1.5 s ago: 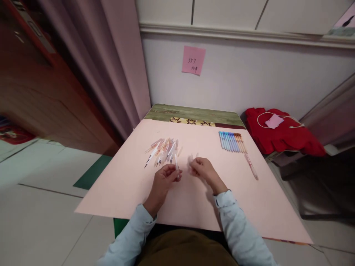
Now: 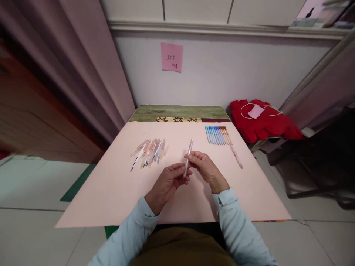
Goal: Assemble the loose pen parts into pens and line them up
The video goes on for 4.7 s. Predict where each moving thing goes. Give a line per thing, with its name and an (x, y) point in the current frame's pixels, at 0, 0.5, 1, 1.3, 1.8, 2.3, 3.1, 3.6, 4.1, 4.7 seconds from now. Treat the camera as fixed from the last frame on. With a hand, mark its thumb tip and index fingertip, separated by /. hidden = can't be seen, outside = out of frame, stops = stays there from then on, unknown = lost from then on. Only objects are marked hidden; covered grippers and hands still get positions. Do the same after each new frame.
pink patterned pen barrel: (189, 152) (190, 153) (192, 153) (191, 153) (192, 154) (194, 154) (194, 155) (192, 156) (230, 150) (231, 150)
left hand: (187, 168)/(190, 167) (189, 169)/(191, 168) (190, 168)/(193, 166) (190, 168)/(192, 167) (191, 169)/(193, 168) (194, 172)/(190, 170) (194, 174)/(194, 177) (196, 173)/(195, 174) (181, 172)/(181, 174) (181, 172)/(181, 174)
right hand: (188, 157)/(187, 160) (189, 157)/(183, 158) (190, 155)/(185, 157) (191, 156)/(185, 158) (191, 159)/(187, 160) (189, 159)/(191, 162) (192, 160)/(187, 167) (189, 166)/(191, 171) (235, 156)/(236, 158) (234, 154)/(237, 156)

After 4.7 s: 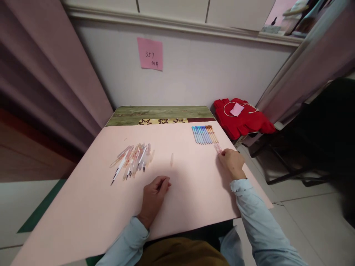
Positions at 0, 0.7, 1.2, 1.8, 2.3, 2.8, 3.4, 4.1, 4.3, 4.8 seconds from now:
pink patterned pen barrel: (218, 151) (220, 158) stops
translucent pen grip section: (172, 159) (172, 159) (172, 161) (164, 162) (155, 172) (157, 171) (156, 171) (160, 161) (162, 159) (164, 157)
white pen refill with tip: hidden hidden hidden (143, 149) (144, 151) (147, 152) (151, 153) (160, 154) (163, 153) (163, 151)
left hand: (169, 181)/(170, 182) (137, 167)/(136, 167) (139, 164)/(141, 164) (143, 158)/(142, 159) (149, 155)/(149, 155) (153, 157)/(152, 157) (157, 160)/(157, 161) (127, 159)/(125, 161) (131, 157)/(130, 158) (139, 154)/(135, 155)
right hand: (221, 153)/(224, 155) (167, 165)/(173, 159) (173, 164)/(175, 160) (168, 163)/(166, 162) (159, 172)/(156, 173) (161, 171)/(157, 171) (160, 171)/(157, 170) (163, 164)/(163, 163) (164, 162)/(164, 162) (165, 160)/(164, 160)

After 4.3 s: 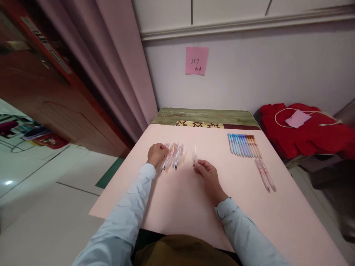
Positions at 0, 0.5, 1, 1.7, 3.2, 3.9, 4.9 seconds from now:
pink patterned pen barrel: hidden (173, 147) (172, 142) (180, 151) (182, 154) (181, 157) (181, 158)
left hand: (167, 151)/(167, 152) (174, 150)/(170, 150) (175, 140)/(172, 142) (179, 150)/(182, 154) (190, 156)/(187, 158) (186, 159)/(184, 159) (186, 160)/(185, 159)

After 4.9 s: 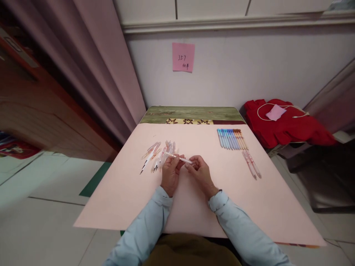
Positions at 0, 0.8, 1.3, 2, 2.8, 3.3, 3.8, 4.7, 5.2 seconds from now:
translucent pen grip section: (188, 162) (186, 163) (193, 166) (220, 170) (249, 173) stops
pink patterned pen barrel: (173, 156) (175, 156) (184, 157) (244, 159) (244, 162) stops
left hand: (179, 157)/(177, 157) (179, 158)/(179, 159) (192, 163)/(189, 158) (197, 166)/(195, 163) (196, 169)/(196, 168) (161, 157)/(162, 158) (148, 150)/(148, 149) (159, 144)/(157, 148) (167, 147)/(164, 149)
right hand: (187, 164)/(189, 162) (190, 161)/(189, 171) (194, 167)/(194, 169) (249, 168)/(250, 168) (212, 164)/(214, 168) (192, 154)/(192, 159) (192, 156)/(191, 159) stops

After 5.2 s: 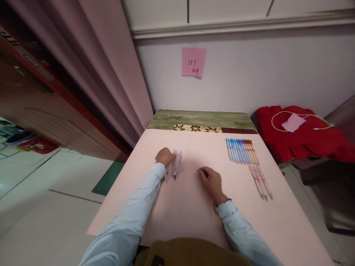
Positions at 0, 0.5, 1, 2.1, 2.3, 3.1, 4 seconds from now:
translucent pinkish pen grip section: (174, 154) (194, 172) (203, 166) (203, 168) stops
left hand: (174, 157)/(172, 158) (194, 178)/(192, 180) (163, 159)/(162, 161) (169, 175)/(167, 176) (170, 174)/(167, 176) (180, 176)/(178, 178) (163, 169)/(162, 171)
right hand: (200, 170)/(199, 172) (195, 172)/(194, 174) (204, 167)/(203, 165) (202, 168)/(202, 163) (204, 167)/(202, 163) (205, 166)/(202, 167) (203, 167)/(200, 166)

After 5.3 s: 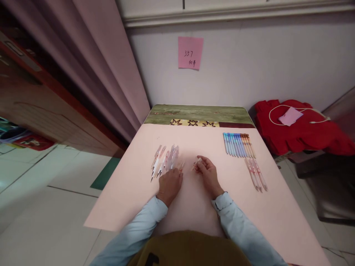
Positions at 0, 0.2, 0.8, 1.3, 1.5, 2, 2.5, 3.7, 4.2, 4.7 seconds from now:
white pen refill with tip: (154, 171) (154, 171) (154, 171) (154, 171) (154, 171) (154, 171) (155, 164) (155, 169) (177, 170) (190, 172)
left hand: (181, 173)/(178, 176) (182, 173)/(178, 177) (166, 164)/(166, 165) (159, 157)/(159, 159) (164, 156)/(165, 158) (154, 164)/(153, 165) (153, 170)/(153, 172) (153, 179)/(151, 183) (171, 180)/(170, 182) (183, 184)/(181, 186)

